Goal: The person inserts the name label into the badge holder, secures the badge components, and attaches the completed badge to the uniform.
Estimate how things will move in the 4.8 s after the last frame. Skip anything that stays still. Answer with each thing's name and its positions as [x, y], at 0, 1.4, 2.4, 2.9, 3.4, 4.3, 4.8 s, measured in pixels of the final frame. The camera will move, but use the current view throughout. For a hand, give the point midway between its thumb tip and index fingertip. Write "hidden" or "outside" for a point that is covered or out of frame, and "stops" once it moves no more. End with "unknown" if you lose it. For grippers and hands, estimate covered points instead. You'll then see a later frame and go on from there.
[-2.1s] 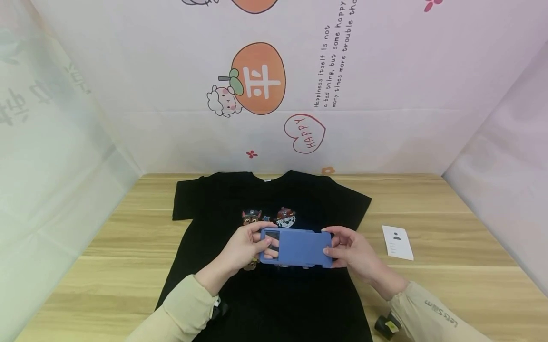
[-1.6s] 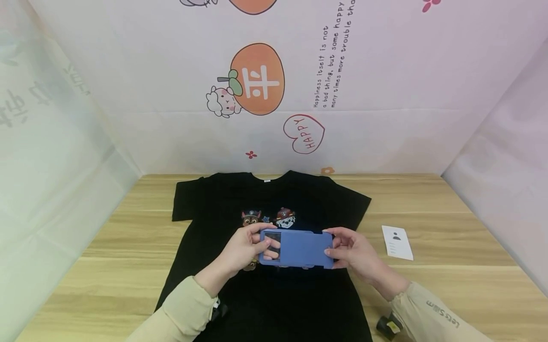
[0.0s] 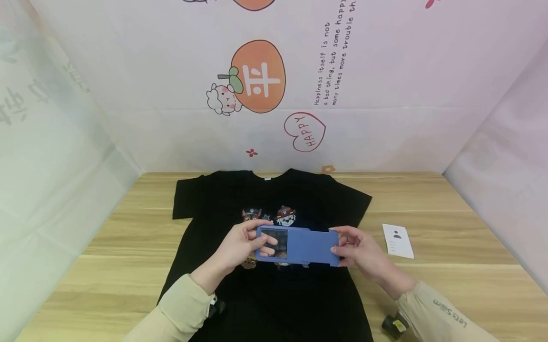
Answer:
blue badge holder frame with clear window: [283, 245] [274, 245] [256, 237] [255, 235] [254, 235] [255, 232] [259, 232]
solid blue badge back cover: [313, 247] [322, 245] [336, 231] [330, 216] [320, 218] [316, 224] [316, 225]
left hand: [275, 230] [266, 230] [247, 226] [244, 224] [244, 224] [245, 222] [249, 222]
right hand: [337, 240] [345, 238] [360, 224] [352, 208] [340, 208] [334, 215] [336, 215]

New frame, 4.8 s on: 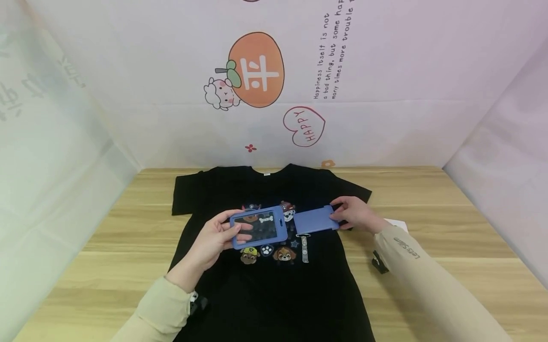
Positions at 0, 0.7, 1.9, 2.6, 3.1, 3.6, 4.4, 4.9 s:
blue badge holder frame with clear window: [259, 228] [262, 230] [267, 233] stops
white printed name card: [398, 226] [398, 226] [398, 226] [398, 226] [408, 239] [403, 240] [404, 242] [406, 244]
left hand: [249, 218] [253, 221] [256, 221] stops
right hand: [336, 211] [351, 212] [399, 212] [395, 223] [394, 226] stops

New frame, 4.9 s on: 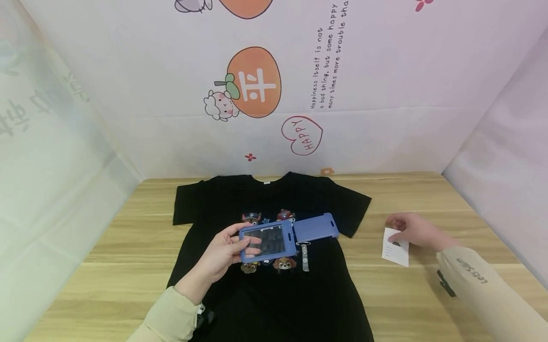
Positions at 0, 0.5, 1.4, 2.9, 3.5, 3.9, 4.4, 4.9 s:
blue badge holder frame with clear window: [268, 241] [268, 241] [271, 241] [279, 246] [283, 245] [286, 246] stops
white printed name card: [396, 247] [386, 243] [349, 237] [301, 237] [294, 243] [292, 245] stops
left hand: [257, 231] [257, 231] [261, 231] [269, 235] [271, 234] [275, 236] [277, 236] [277, 240]
right hand: [392, 234] [388, 229] [361, 223] [329, 240] [322, 250] [319, 251] [315, 254] [312, 240]

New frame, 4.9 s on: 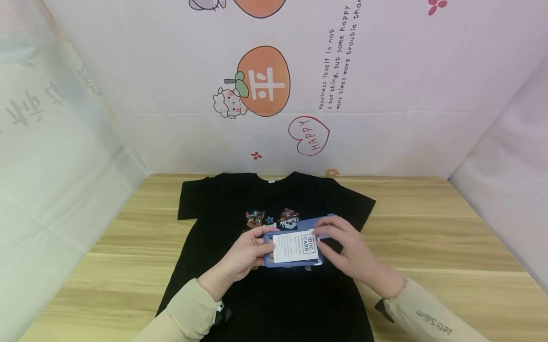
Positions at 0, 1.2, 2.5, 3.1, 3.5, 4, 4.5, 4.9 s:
blue badge holder frame with clear window: [292, 249] [294, 250] [283, 242] [275, 244] [274, 245] stops
white printed name card: [295, 246] [293, 249] [280, 241] [273, 243] [271, 244] stops
left hand: [282, 238] [284, 238] [273, 232] [265, 233] [264, 234] stops
right hand: [318, 239] [312, 237] [333, 217] [352, 209] [352, 210] [343, 215] [339, 219] [340, 221]

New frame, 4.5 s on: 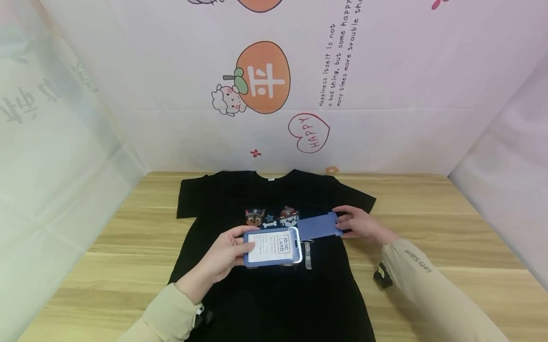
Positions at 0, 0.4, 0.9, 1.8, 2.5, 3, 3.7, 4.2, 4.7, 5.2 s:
solid blue badge back cover: [319, 226] [320, 228] [323, 226] [327, 220] [329, 223] [333, 222] [322, 233] [320, 238] stops
right hand: [340, 217] [340, 219] [344, 216] [350, 214] [353, 218] [358, 216] [348, 224] [345, 228] stops

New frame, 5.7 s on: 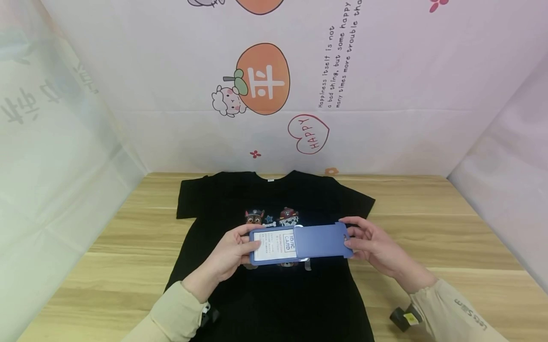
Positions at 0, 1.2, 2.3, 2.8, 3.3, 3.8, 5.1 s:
solid blue badge back cover: [323, 241] [324, 242] [321, 245] [318, 246] [317, 247] [314, 248] [307, 249]
right hand: [348, 232] [345, 235] [344, 236] [341, 238] [339, 239] [338, 239] [332, 240]

